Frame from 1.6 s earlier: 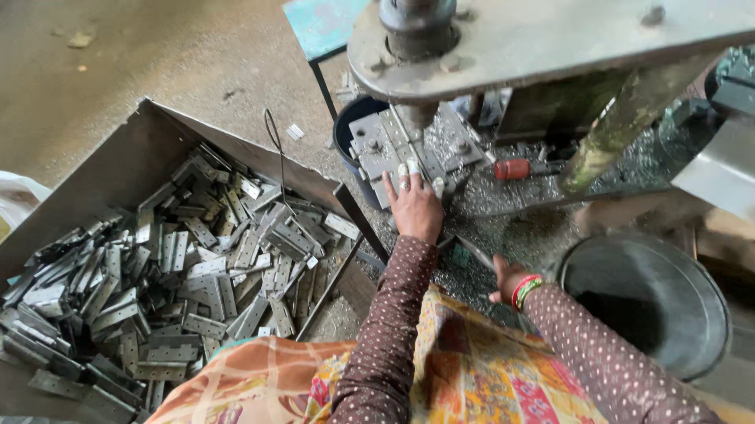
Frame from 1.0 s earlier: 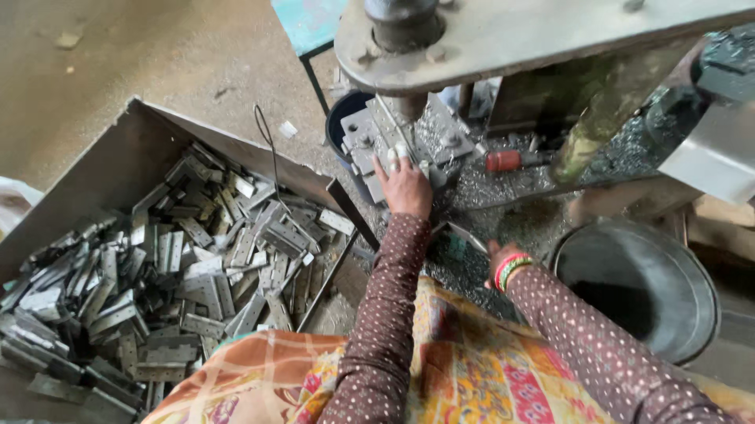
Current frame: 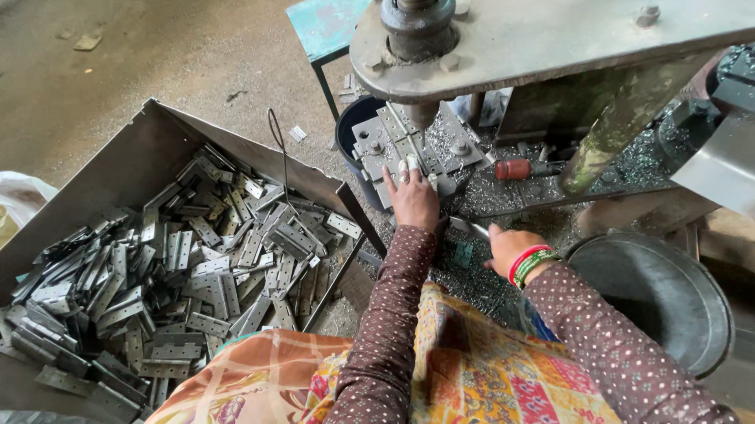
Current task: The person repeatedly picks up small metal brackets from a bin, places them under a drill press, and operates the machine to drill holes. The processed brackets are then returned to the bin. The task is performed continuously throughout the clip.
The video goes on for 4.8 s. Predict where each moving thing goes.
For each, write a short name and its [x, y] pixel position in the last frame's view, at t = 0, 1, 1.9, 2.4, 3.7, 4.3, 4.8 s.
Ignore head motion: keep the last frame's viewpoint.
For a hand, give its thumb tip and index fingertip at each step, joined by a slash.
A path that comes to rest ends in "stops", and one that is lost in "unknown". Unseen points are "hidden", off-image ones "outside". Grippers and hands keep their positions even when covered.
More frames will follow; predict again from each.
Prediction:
metal drill press lever: [477, 230] [473, 252] [472, 222] [474, 223] [468, 222] [476, 244] [475, 250]
steel hinge bracket: [410, 158] [401, 149] [421, 175] [428, 170] [420, 167] [419, 167] [415, 162]
left hand: [426, 187]/[425, 193] [416, 183]/[417, 183] [438, 208]/[437, 203] [428, 195]/[426, 185] [431, 194]/[428, 197] stops
right hand: [494, 264]/[504, 243] [491, 296]/[499, 259] [479, 221]/[496, 211] [489, 203]/[503, 189] [479, 222]/[499, 219] [493, 271]/[508, 259] [492, 304]/[499, 264]

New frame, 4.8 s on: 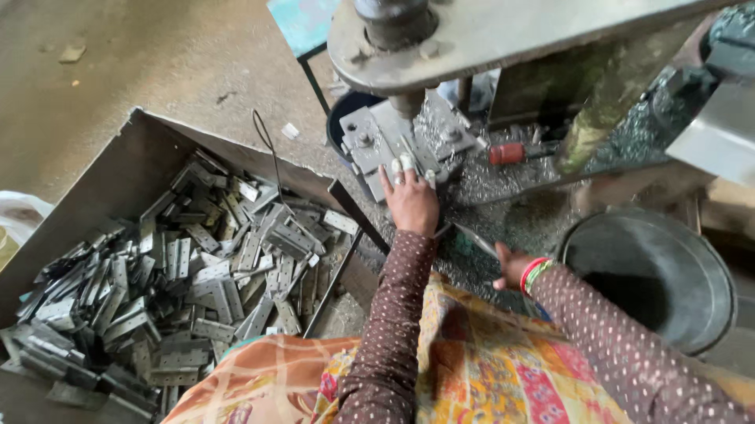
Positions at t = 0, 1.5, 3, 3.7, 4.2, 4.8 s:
metal drill press lever: [477, 240] [477, 226] [469, 212] [469, 213] [470, 212] [476, 215]
steel hinge bracket: [408, 157] [399, 134] [392, 125] stops
steel hinge bracket: hidden hidden [278, 239] [336, 154] [389, 178] [418, 160]
left hand: [426, 187]/[424, 190] [417, 173]/[417, 167] [298, 247]/[277, 240] [339, 186]/[314, 172] [381, 205]/[355, 184] [433, 186]/[424, 190]
right hand: [496, 294]/[502, 253] [492, 271]/[503, 235] [481, 231]/[499, 219] [484, 233]/[498, 219] [486, 231]/[500, 219] [494, 237]/[507, 224]

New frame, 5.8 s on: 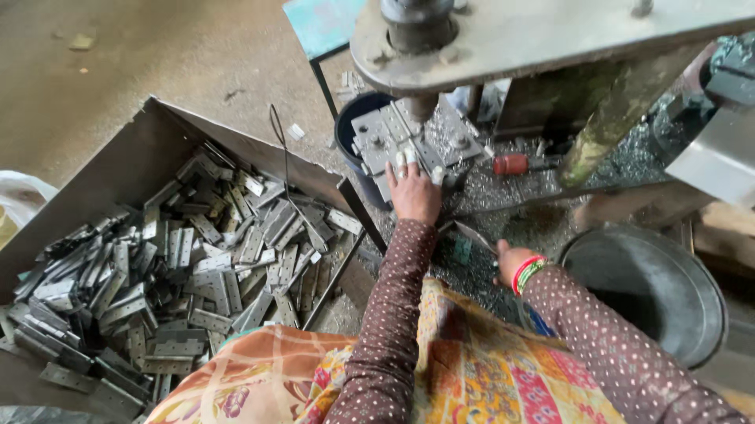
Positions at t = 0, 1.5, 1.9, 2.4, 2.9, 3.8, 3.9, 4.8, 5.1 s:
metal drill press lever: [475, 236] [477, 238] [479, 253] [477, 240] [474, 219] [475, 216] [475, 216] [474, 219] [478, 238]
steel hinge bracket: [415, 157] [412, 150] [405, 144] [404, 131] [406, 136] [403, 160] [398, 156] [421, 162] [420, 154]
left hand: [433, 181]/[424, 189] [426, 173]/[421, 174] [421, 173]/[419, 176] [415, 159]/[413, 162] [429, 169]/[420, 176] [403, 181]/[397, 172] [406, 163]/[403, 150] [431, 185]/[424, 178] [431, 182]/[425, 175]
right hand: [497, 273]/[507, 254] [498, 284]/[508, 256] [493, 299]/[503, 252] [494, 288]/[508, 251] [480, 235]/[498, 224] [487, 201]/[504, 188] [486, 204]/[503, 191] [488, 237]/[503, 230] [499, 285]/[502, 258]

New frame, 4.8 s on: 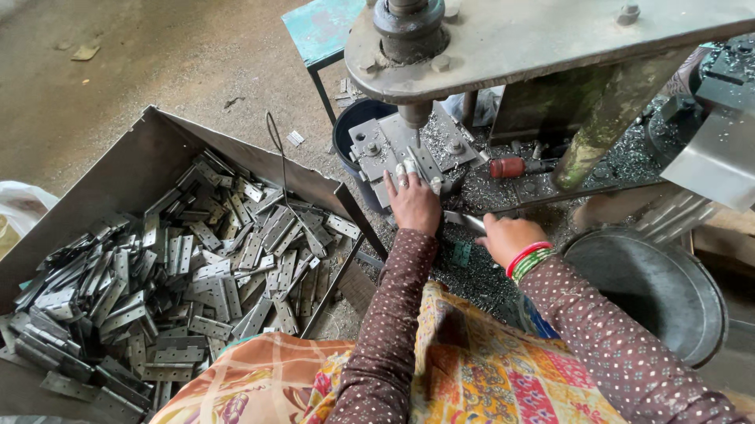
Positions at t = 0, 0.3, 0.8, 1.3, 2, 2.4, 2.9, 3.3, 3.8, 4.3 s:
metal drill press lever: [470, 221] [476, 240] [476, 245] [474, 231] [476, 247] [478, 231] [457, 221] [459, 217] [462, 220] [467, 218]
steel hinge bracket: [415, 166] [414, 158] [406, 150] [401, 146] [398, 135] [393, 131] stops
steel hinge bracket: hidden hidden hidden hidden hidden hidden [304, 226] [299, 225] [272, 196] [411, 179]
left hand: [425, 189]/[418, 182] [425, 186]/[419, 180] [418, 175]/[416, 172] [415, 178]/[412, 177] [413, 166]/[409, 161] [357, 197]/[343, 188] [321, 240]/[307, 234] [312, 235]/[300, 234] [285, 207]/[262, 197] [399, 203]/[391, 185]
right hand: [484, 238]/[499, 231] [498, 287]/[500, 259] [496, 285]/[505, 256] [490, 274]/[500, 243] [496, 294]/[506, 253] [492, 261]/[506, 238] [468, 235]/[487, 225] [468, 232]/[487, 222] [471, 236]/[491, 227] [478, 237]/[493, 226]

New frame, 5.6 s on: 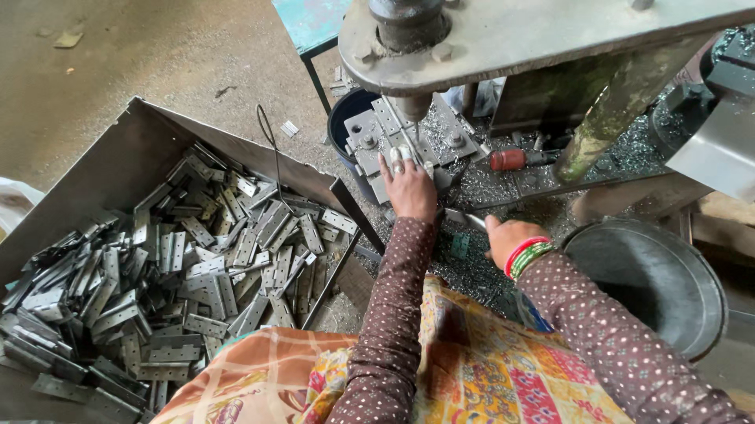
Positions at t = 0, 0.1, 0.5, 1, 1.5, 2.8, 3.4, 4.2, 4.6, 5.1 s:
metal drill press lever: [471, 220] [473, 236] [473, 225] [475, 240] [477, 242] [469, 213] [473, 218] [474, 242] [478, 227] [477, 231]
steel hinge bracket: [408, 151] [409, 151] [401, 147] [402, 142] [394, 126] [409, 174] [413, 156] [410, 154] [408, 149] [404, 143]
left hand: [422, 174]/[416, 173] [422, 172]/[419, 165] [413, 177]/[412, 170] [414, 172]/[411, 165] [412, 165]/[411, 172] [405, 192]/[387, 177] [431, 185]/[422, 179] [428, 179]/[419, 176] [427, 175]/[421, 178] [421, 171]/[415, 165]
right hand: [494, 249]/[503, 234] [500, 268]/[501, 245] [491, 258]/[500, 234] [491, 270]/[510, 246] [498, 289]/[504, 244] [476, 203]/[494, 187] [491, 238]/[502, 227] [495, 284]/[499, 266] [498, 263]/[502, 238] [496, 267]/[506, 244]

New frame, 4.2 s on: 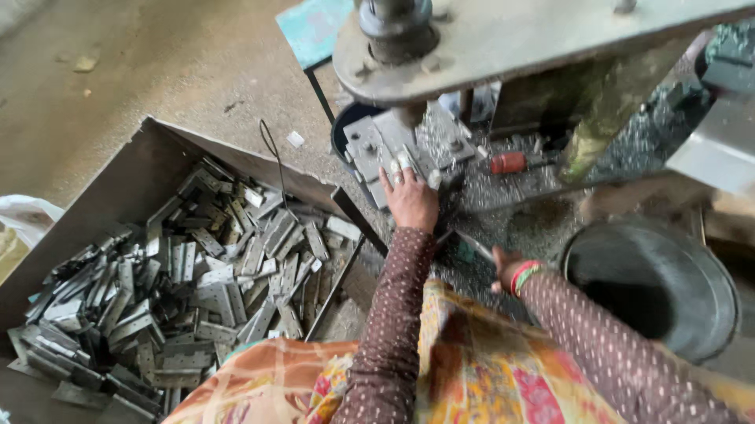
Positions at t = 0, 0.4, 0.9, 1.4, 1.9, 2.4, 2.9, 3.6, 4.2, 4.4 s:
metal drill press lever: [474, 245] [477, 230] [476, 234] [472, 242] [477, 239] [469, 223] [464, 221] [463, 219] [470, 219] [470, 222]
steel hinge bracket: [408, 159] [407, 154] [402, 148] [398, 147] [392, 130] [398, 138] stops
steel hinge bracket: hidden hidden hidden hidden hidden hidden [298, 242] [301, 227] [422, 186] [424, 189]
left hand: [426, 183]/[417, 180] [425, 179]/[419, 182] [419, 176]/[414, 170] [417, 185]/[413, 185] [405, 172]/[404, 170] [313, 253]/[280, 236] [311, 252]/[294, 244] [315, 236]/[292, 234] [432, 206]/[417, 191] [430, 207]/[421, 193]
right hand: [495, 286]/[499, 268] [497, 265]/[501, 240] [496, 269]/[506, 246] [494, 282]/[503, 255] [490, 282]/[498, 240] [474, 235]/[490, 220] [474, 236]/[493, 225] [473, 236]/[492, 227] [479, 236]/[495, 223] [479, 238]/[495, 226]

